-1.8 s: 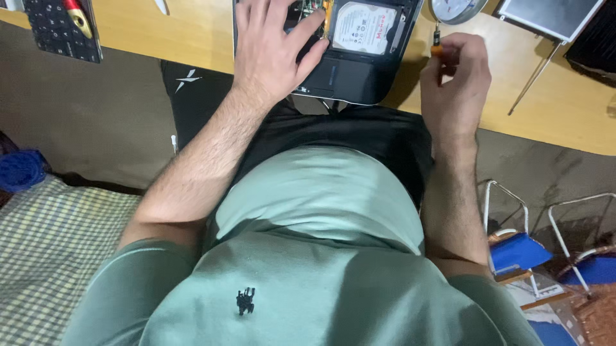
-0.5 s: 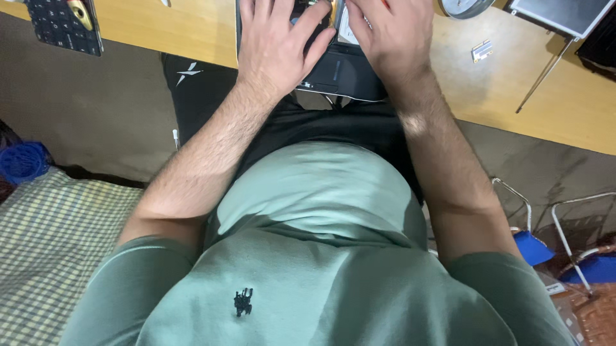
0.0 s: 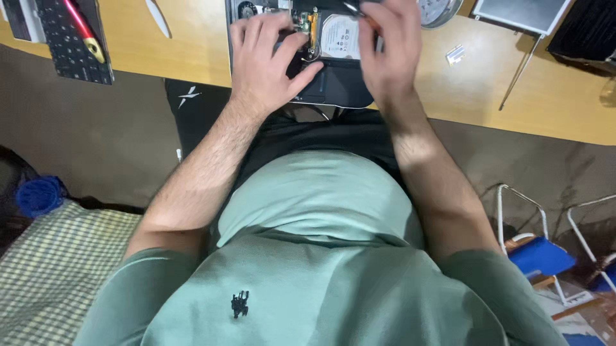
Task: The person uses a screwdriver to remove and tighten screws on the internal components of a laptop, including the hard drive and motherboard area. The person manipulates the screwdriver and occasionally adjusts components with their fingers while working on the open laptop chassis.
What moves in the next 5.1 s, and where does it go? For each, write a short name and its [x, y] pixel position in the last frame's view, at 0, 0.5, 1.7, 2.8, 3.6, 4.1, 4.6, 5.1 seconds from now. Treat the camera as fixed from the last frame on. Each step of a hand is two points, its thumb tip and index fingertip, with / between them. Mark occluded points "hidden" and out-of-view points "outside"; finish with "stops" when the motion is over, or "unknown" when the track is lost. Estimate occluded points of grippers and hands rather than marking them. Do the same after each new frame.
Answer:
orange-handled screwdriver: [369, 19] [414, 60] [410, 69] [385, 55] [383, 67] [379, 62] stops
left hand: [321, 59]/[301, 37] [317, 54]/[302, 50] [338, 82]/[330, 37] [335, 80]/[331, 34] [337, 78]/[331, 38] [336, 79]/[332, 41] [336, 78]/[325, 39] [334, 78]/[324, 36]
right hand: [365, 17]/[366, 7] [416, 63]/[413, 55] [405, 68]/[409, 63] [381, 35]/[382, 50] [365, 45]/[373, 52] [367, 48]/[374, 48] [359, 49]/[380, 32] [375, 44]/[378, 57]

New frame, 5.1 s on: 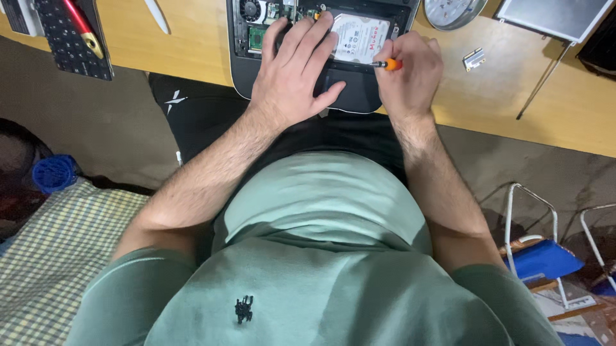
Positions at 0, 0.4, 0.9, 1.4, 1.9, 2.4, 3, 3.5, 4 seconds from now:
orange-handled screwdriver: [392, 64] [392, 64] [389, 64] [456, 60] [501, 40] [500, 38] [490, 40] stops
right hand: [388, 44]/[391, 58] [391, 45]/[395, 60] [376, 52]/[391, 40] [451, 62]/[456, 59] [509, 35]/[500, 31] [489, 27]/[512, 35] [481, 30]/[500, 39] [474, 29]/[493, 38] [478, 28]/[494, 40]

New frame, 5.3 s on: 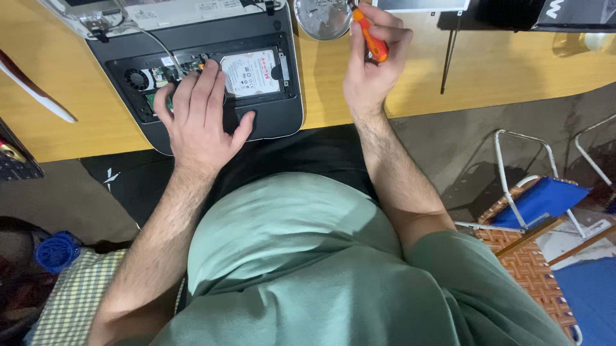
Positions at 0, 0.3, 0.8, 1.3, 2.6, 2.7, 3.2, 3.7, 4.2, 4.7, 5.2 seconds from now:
orange-handled screwdriver: [369, 34] [369, 41] [339, 67] [308, 91] [392, 28] [398, 27] [334, 65] [319, 91] [310, 100] [295, 103] [296, 100]
left hand: [251, 110]/[220, 73] [252, 111]/[222, 73] [251, 109]/[222, 76] [259, 103]/[244, 85] unknown
right hand: [359, 26]/[372, 35] [359, 34]/[376, 38] [336, 66]/[345, 64] [296, 88]/[315, 85] [379, 18]/[399, 24] [390, 20]/[404, 26] [333, 58]/[344, 59] [311, 88]/[337, 78] [298, 97]/[326, 88] [278, 100]/[303, 94] [277, 99]/[303, 92]

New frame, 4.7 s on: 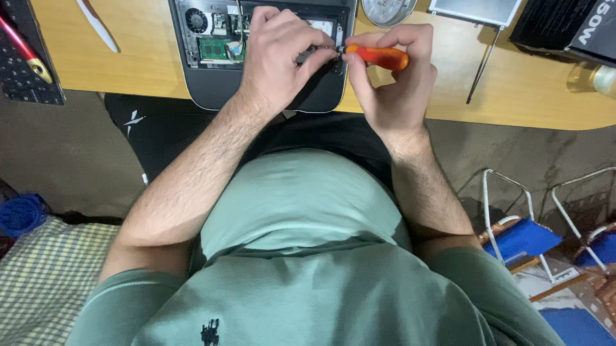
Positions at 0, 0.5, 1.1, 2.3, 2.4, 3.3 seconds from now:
orange-handled screwdriver: [371, 55] [368, 56] [369, 55] [320, 17] [307, 15] [298, 13]
left hand: [339, 48]/[327, 48] [337, 46]/[325, 49] [334, 64]/[320, 33] [290, 73]/[273, 41] [290, 73]/[272, 40] [283, 73]/[269, 42]
right hand: [351, 52]/[384, 45] [347, 53]/[378, 48] [350, 50]/[379, 45] [303, 17]/[323, 2] [291, 18]/[311, 2] [283, 16]/[295, 1]

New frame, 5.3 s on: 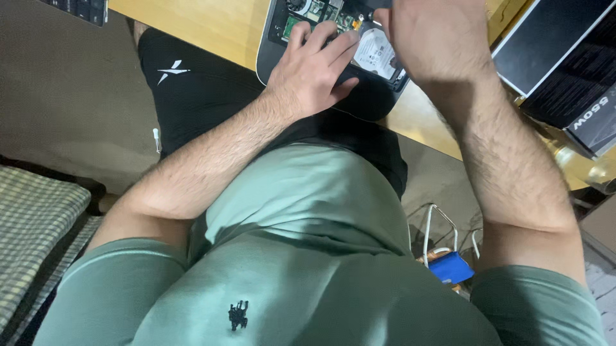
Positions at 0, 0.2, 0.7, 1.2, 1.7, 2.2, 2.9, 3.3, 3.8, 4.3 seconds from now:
right hand: [380, 7]/[407, 3] [387, 18]/[382, 15] [386, 16]/[390, 13] [368, 10]/[405, 34] [386, 16]/outside [373, 16]/[407, 27] [386, 22]/[407, 12] [377, 16]/[405, 14] [373, 12]/[405, 21] [377, 15]/[399, 14]

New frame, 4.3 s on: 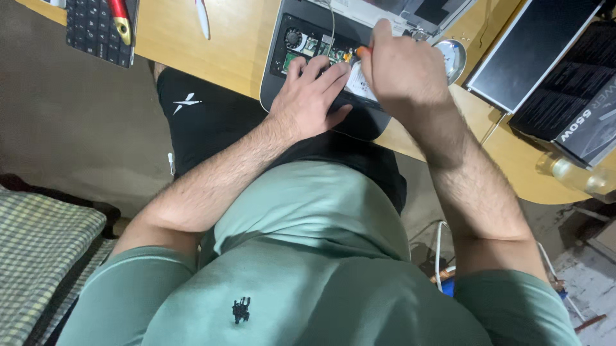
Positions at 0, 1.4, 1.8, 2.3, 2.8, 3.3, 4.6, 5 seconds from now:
orange-handled screwdriver: [366, 51] [364, 51] [395, 67] [434, 87] [387, 110] [392, 106] [420, 111] [420, 111]
left hand: [348, 105]/[345, 73] [348, 104]/[344, 73] [348, 103]/[344, 74] [348, 111]/[346, 73] [348, 115]/[354, 82] [342, 125]/[341, 119] [339, 85]/[339, 81] [325, 78]/[328, 75]
right hand: [363, 48]/[383, 46] [366, 35]/[386, 55] [362, 35]/[380, 51] [424, 91]/[433, 70] [388, 86]/[386, 93] [380, 98]/[391, 77] [361, 97]/[365, 91] [449, 123]/[457, 117]

